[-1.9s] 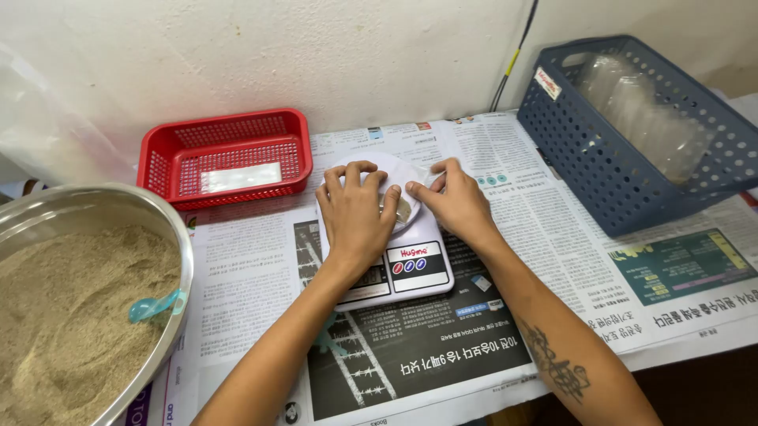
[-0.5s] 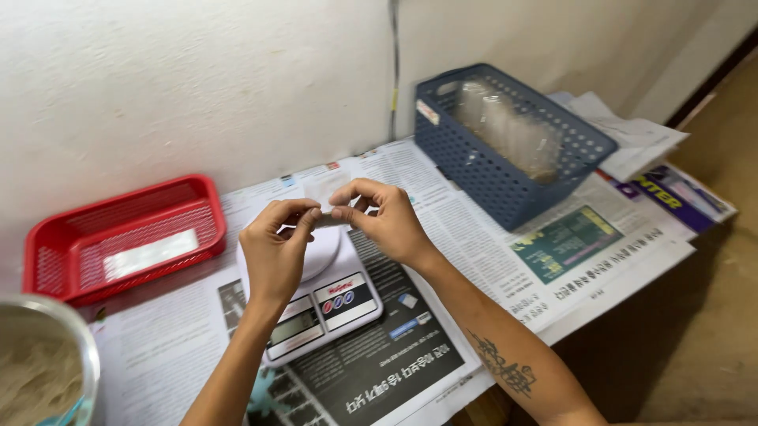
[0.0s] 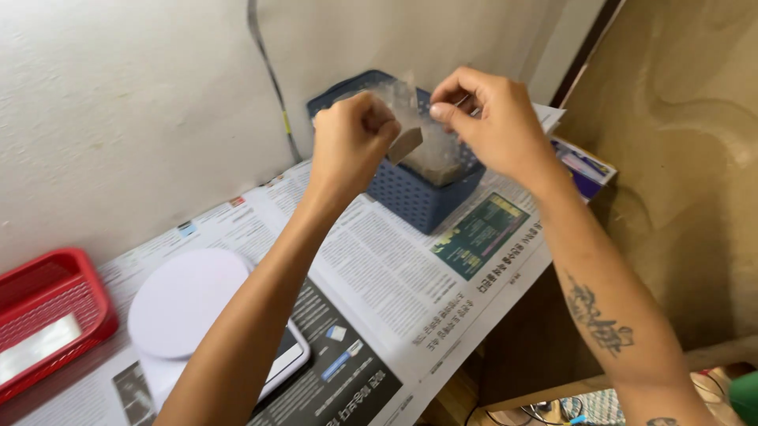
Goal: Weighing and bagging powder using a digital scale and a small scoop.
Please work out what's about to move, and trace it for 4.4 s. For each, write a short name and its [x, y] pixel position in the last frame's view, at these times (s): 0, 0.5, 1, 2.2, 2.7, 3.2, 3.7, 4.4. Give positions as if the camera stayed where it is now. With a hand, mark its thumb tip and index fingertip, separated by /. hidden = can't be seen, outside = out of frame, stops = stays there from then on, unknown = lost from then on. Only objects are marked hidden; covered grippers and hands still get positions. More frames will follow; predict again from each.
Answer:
small clear plastic bag: [403, 124] [449, 169] [443, 168] hidden hidden hidden hidden hidden
left hand: [386, 130]/[382, 137] [430, 169]/[426, 163] [432, 175]/[428, 163] [189, 381]/[197, 377] outside outside outside outside
right hand: [434, 110]/[435, 109] [474, 160]/[473, 166] [454, 188]/[473, 178] [198, 335]/[218, 319] outside [48, 353]/[27, 332] [45, 352]/[33, 334] outside

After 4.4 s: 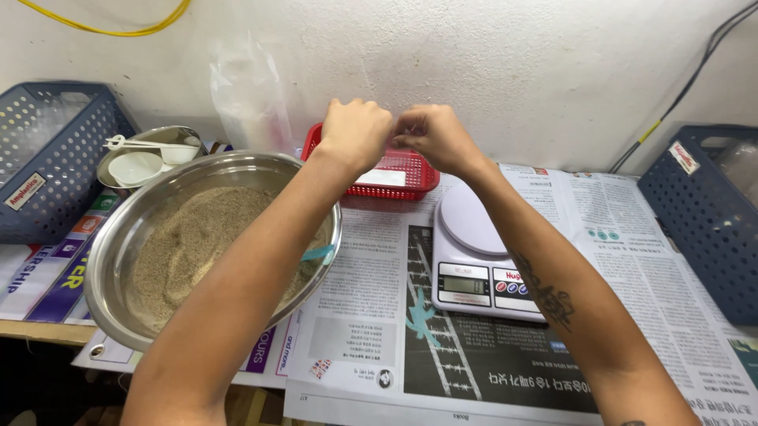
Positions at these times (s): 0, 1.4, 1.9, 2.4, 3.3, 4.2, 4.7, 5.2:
small clear plastic bag: [396, 140] [461, 223] [454, 224] [457, 221] [451, 222] [454, 212] [453, 221] [373, 249]
small turquoise scoop: [317, 253] [317, 253] [317, 253] [317, 253] [317, 253] [317, 253] [317, 253] [299, 256]
left hand: [381, 140]/[380, 133] [459, 221]/[460, 219] [457, 223]/[449, 224] [457, 218]/[456, 218] [452, 219]/[435, 225] [451, 213]/[452, 213] [458, 225]/[447, 221] [366, 251]/[367, 245]
right hand: [391, 143]/[391, 138] [456, 216]/[461, 222] [454, 221]/[458, 218] [463, 217]/[460, 225] [447, 241]/[443, 233] [446, 235]/[447, 233] [429, 251]/[426, 248] [389, 258]/[373, 248]

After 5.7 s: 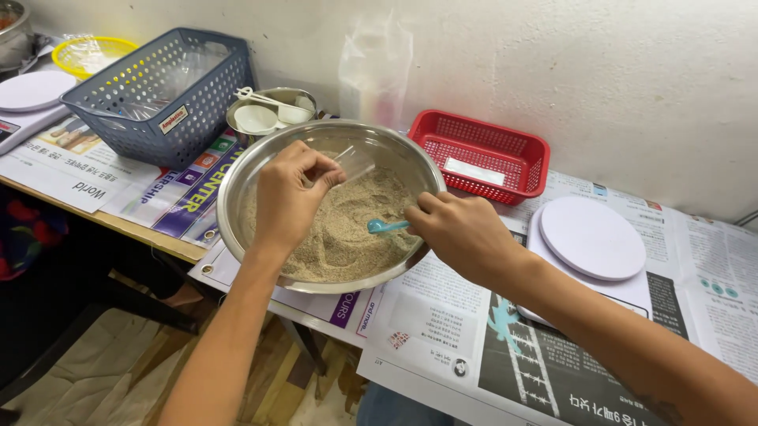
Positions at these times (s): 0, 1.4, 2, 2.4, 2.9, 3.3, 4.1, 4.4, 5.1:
small clear plastic bag: [349, 169] [339, 192] [342, 210] [345, 208] [341, 210] [341, 208] [339, 214] [320, 207] [359, 175]
small turquoise scoop: [390, 226] [422, 159] [413, 140] [414, 142] [411, 154] [408, 160] [404, 159] [415, 148] [436, 137]
left hand: [350, 171]/[337, 175] [354, 190]/[342, 188] [355, 192]/[350, 197] [354, 200]/[340, 203] [357, 202]/[347, 204] [351, 187]/[350, 194] [354, 186]/[356, 190] [348, 190]/[331, 161] [373, 161]/[365, 159]
right hand: [416, 224]/[418, 225] [460, 139]/[451, 145] [454, 116]/[444, 123] [456, 119]/[446, 125] [452, 130]/[442, 135] [446, 140]/[438, 144] [443, 140]/[435, 144] [456, 133]/[448, 137] [480, 124]/[471, 126]

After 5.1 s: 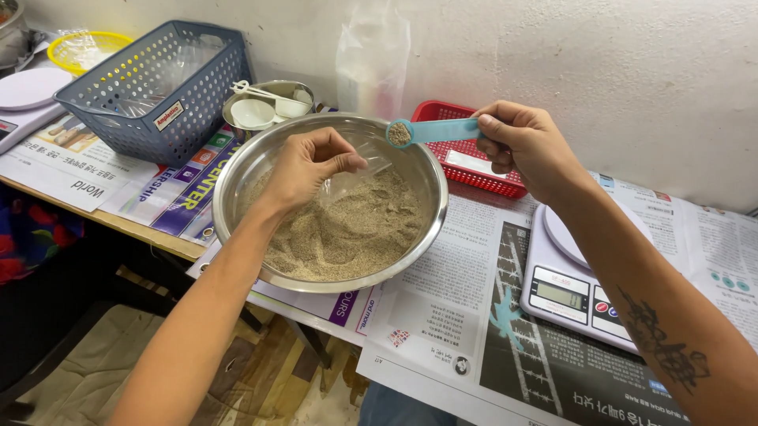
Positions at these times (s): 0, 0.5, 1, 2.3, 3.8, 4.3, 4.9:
small clear plastic bag: [354, 173] [357, 167] [355, 166] [337, 148] [338, 163] [338, 147] [481, 159]
small turquoise scoop: [434, 131] [424, 143] [406, 145] [386, 190] [366, 141] [392, 204] [390, 226]
left hand: [368, 158]/[361, 156] [361, 158]/[356, 154] [365, 154]/[363, 153] [342, 179]/[329, 146] [357, 194]/[347, 161] [364, 190]/[350, 154] [484, 199]/[466, 160]
right hand: [479, 117]/[469, 120] [468, 126]/[459, 131] [441, 128]/[431, 133] [401, 170]/[398, 169] [402, 134]/[393, 139] [408, 189]/[409, 193] [477, 191]/[481, 175]

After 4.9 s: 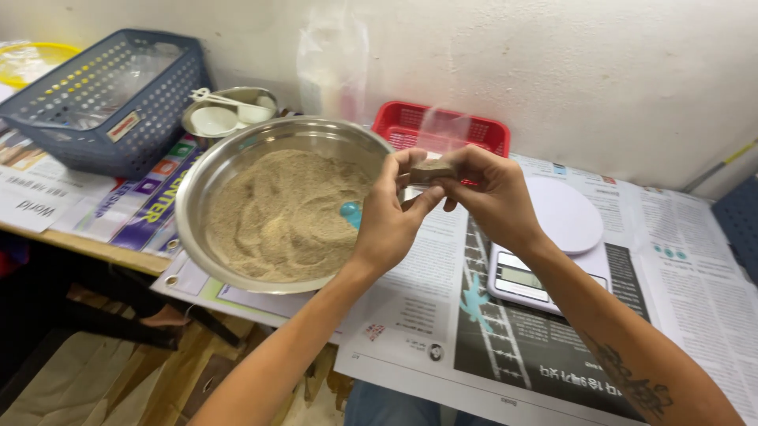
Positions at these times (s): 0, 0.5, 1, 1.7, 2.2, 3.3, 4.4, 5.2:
small clear plastic bag: [437, 151] [542, 187] [582, 191] [582, 204] [580, 197] [566, 208] stops
left hand: [442, 189]/[423, 153] [529, 201]/[530, 190] [577, 203]/[572, 196] [573, 206]/[573, 204] [565, 197]/[567, 196] [528, 185]/[528, 183] [532, 179]/[530, 181] [523, 171]/[528, 156]
right hand: [437, 182]/[438, 167] [526, 207]/[534, 197] [574, 199]/[578, 195] [578, 205]/[577, 203] [580, 202]/[581, 205] [574, 214]/[576, 217] [671, 206]/[623, 206] [643, 200]/[630, 201]

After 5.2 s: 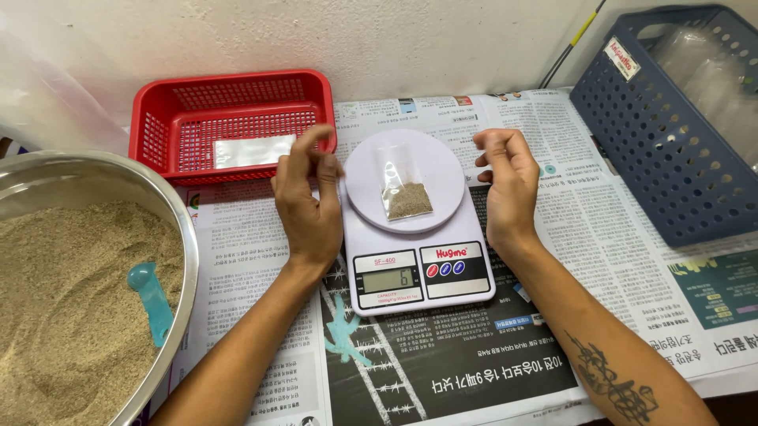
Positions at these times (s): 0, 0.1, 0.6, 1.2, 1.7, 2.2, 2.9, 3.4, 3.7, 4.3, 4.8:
small clear plastic bag: [403, 183] [403, 183] [400, 187] [404, 190] [160, 283] outside outside outside outside outside outside
small turquoise scoop: [152, 302] [152, 302] [152, 302] [152, 302] [152, 302] [157, 299] [139, 262] [172, 261] [190, 260] [193, 221] [60, 195]
left hand: [330, 152]/[327, 130] [347, 160]/[343, 133] [367, 192]/[375, 187] [389, 192]/[388, 193] [217, 317]/[195, 300] outside outside outside outside outside outside
right hand: [491, 134]/[479, 137] [488, 141]/[474, 136] [404, 194]/[427, 184] [416, 189]/[419, 187] [234, 285]/[230, 257] [122, 346]/[134, 334] [165, 312]/[148, 302] [186, 254]/[153, 268] [193, 246]/[172, 250] [223, 231]/[200, 237] outside

